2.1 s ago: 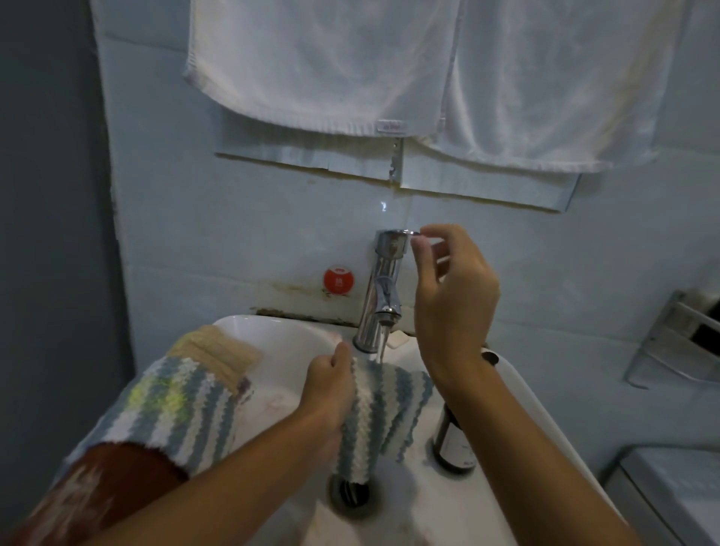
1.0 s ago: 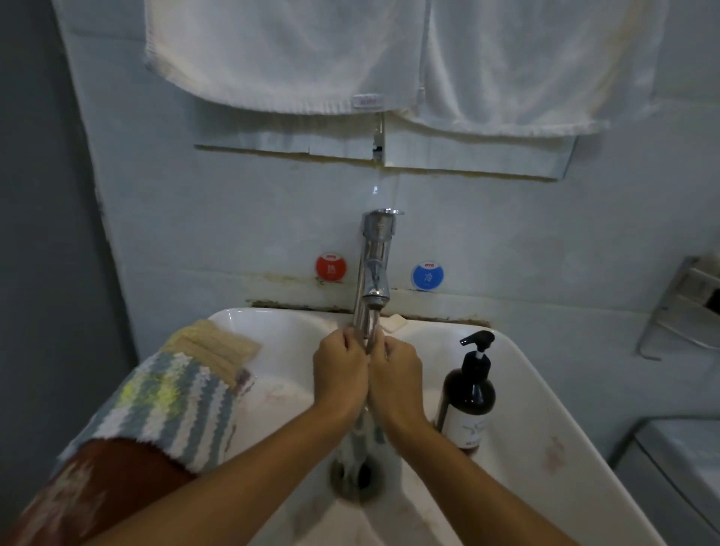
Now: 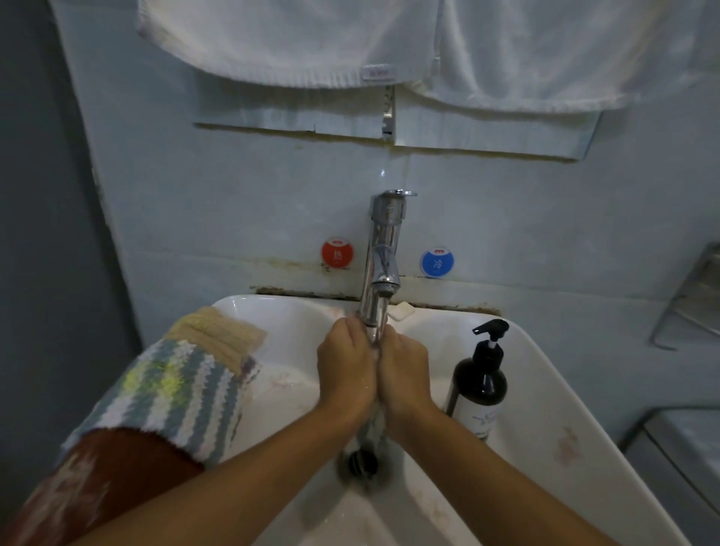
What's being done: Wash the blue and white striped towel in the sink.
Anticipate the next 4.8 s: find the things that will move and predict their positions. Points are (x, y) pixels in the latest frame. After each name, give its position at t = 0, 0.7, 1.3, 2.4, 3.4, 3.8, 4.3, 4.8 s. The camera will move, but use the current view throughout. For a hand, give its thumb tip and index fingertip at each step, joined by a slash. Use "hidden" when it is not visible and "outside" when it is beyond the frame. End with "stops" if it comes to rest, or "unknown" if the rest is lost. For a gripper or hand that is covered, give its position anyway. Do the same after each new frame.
blue and white striped towel: (375, 422) (384, 400) (380, 407) (379, 423) (373, 404) (379, 350) (375, 353) (371, 355)
left hand: (350, 310)/(371, 331) (347, 310)/(347, 320) (351, 296)/(358, 323) (343, 343)/(361, 360) (342, 328)/(358, 346) (365, 320)/(377, 335) (358, 333)/(372, 352) (345, 330)/(379, 342)
right hand: (382, 327)/(360, 345) (374, 313)/(367, 323) (366, 322)/(369, 327) (370, 333)/(354, 361) (364, 327)/(348, 362) (380, 326)/(363, 344) (374, 330)/(357, 364) (398, 324)/(374, 355)

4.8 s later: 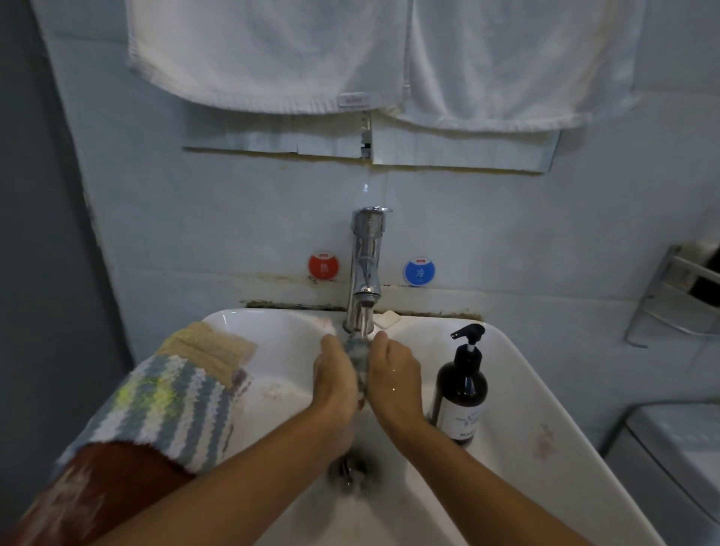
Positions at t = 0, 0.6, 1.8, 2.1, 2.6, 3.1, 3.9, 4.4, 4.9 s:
blue and white striped towel: (358, 362) (357, 350) (358, 357) (357, 349) (357, 361) (357, 373) (354, 380) (358, 435) (370, 416)
left hand: (331, 340)/(365, 350) (337, 341)/(353, 353) (339, 341)/(357, 357) (344, 329)/(358, 343) (345, 343)/(357, 359) (315, 325)/(327, 326) (314, 311)/(339, 318) (335, 339)/(357, 360) (351, 322)/(344, 328)
right hand: (382, 332)/(360, 362) (359, 342)/(350, 377) (367, 335)/(348, 356) (366, 327)/(346, 349) (363, 350)/(349, 367) (365, 320)/(363, 328) (389, 313)/(349, 352) (351, 326)/(338, 352) (367, 321)/(353, 341)

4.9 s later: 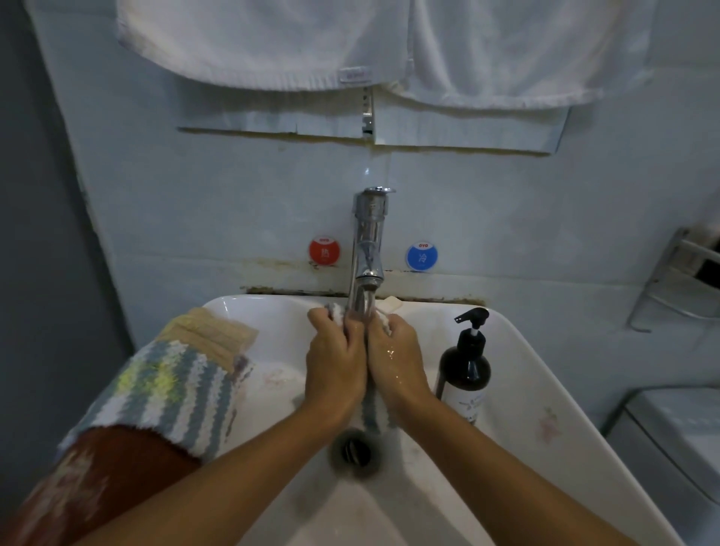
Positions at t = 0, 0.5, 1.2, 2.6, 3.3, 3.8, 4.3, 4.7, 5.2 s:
blue and white striped towel: (372, 400) (369, 416) (368, 410) (359, 373) (370, 392) (368, 404) (362, 401) (381, 351) hidden
left hand: (353, 307)/(346, 313) (347, 313)/(360, 330) (336, 309)/(350, 321) (313, 278)/(321, 304) unknown
right hand: (369, 306)/(355, 326) (374, 320)/(360, 343) (368, 310)/(351, 322) (366, 373)/(362, 376) (361, 321)/(344, 341) (366, 325)/(355, 352) (360, 322)/(348, 345) (402, 315)/(382, 331) (362, 317)/(354, 333)

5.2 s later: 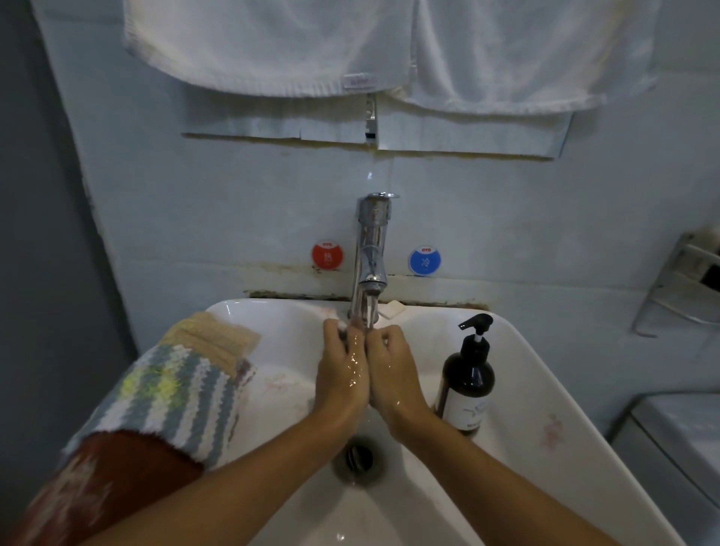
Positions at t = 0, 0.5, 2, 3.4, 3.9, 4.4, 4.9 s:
blue and white striped towel: hidden hidden hidden (376, 359) (368, 360) (359, 362) (364, 358)
left hand: (350, 315)/(362, 325) (348, 329)/(363, 344) (343, 327)/(359, 350) (354, 329)/(368, 327) (346, 331)/(362, 348) (333, 325)/(348, 343) (350, 337)/(366, 353)
right hand: (365, 322)/(357, 338) (368, 331)/(355, 349) (364, 330)/(343, 350) (384, 322)/(359, 342) (366, 334)/(346, 356) (360, 324)/(351, 334) (374, 334)/(360, 352)

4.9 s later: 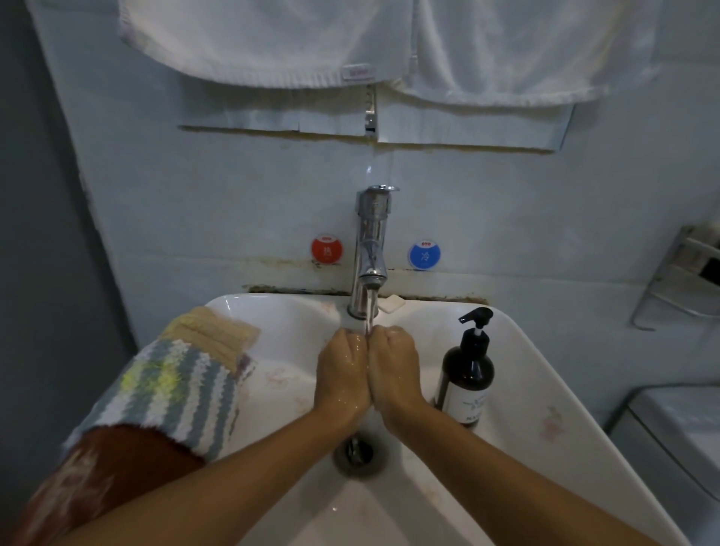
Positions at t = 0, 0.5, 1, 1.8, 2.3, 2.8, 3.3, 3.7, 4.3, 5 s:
blue and white striped towel: (365, 351) (370, 347) (363, 349) (361, 342) (359, 338) (327, 394) (358, 369) (372, 362) (366, 350) (350, 344)
left hand: (350, 331)/(366, 346) (335, 316)/(352, 334) (331, 315)/(345, 334) (361, 324)/(373, 343) (307, 266)/(315, 291) (354, 287)/(339, 295) (321, 293)/(318, 299) (335, 312)/(339, 350) (344, 314)/(337, 299) (326, 309)/(325, 288)
right hand: (375, 328)/(360, 346) (397, 281)/(394, 272) (395, 249)/(381, 199) (381, 327)/(363, 350) (401, 308)/(379, 337) (340, 346)/(344, 365) (377, 306)/(359, 319) (402, 296)/(385, 314) (407, 284)/(391, 302) (377, 320)/(382, 305)

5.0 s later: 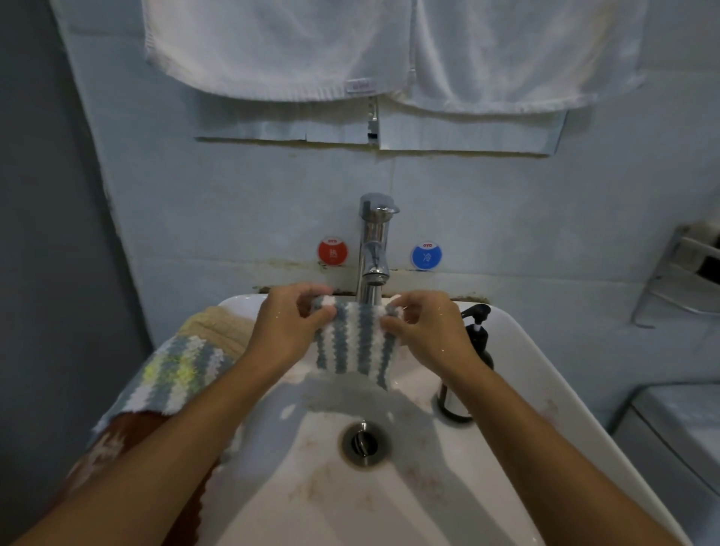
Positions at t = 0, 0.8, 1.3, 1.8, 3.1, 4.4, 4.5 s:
blue and white striped towel: (356, 340) (361, 336) (359, 330) (356, 349) (365, 376) stops
left hand: (333, 307)/(331, 287) (343, 327)/(348, 325) (318, 325)/(333, 310) (353, 329)/(348, 313) (366, 380)/(361, 400) (350, 371)/(355, 377) (358, 390)/(356, 399)
right hand: (381, 317)/(386, 303) (372, 317)/(378, 311) (395, 338)/(381, 326) (351, 389)/(353, 362) (358, 364)/(360, 361) (358, 369)/(370, 374) (358, 369)/(366, 368)

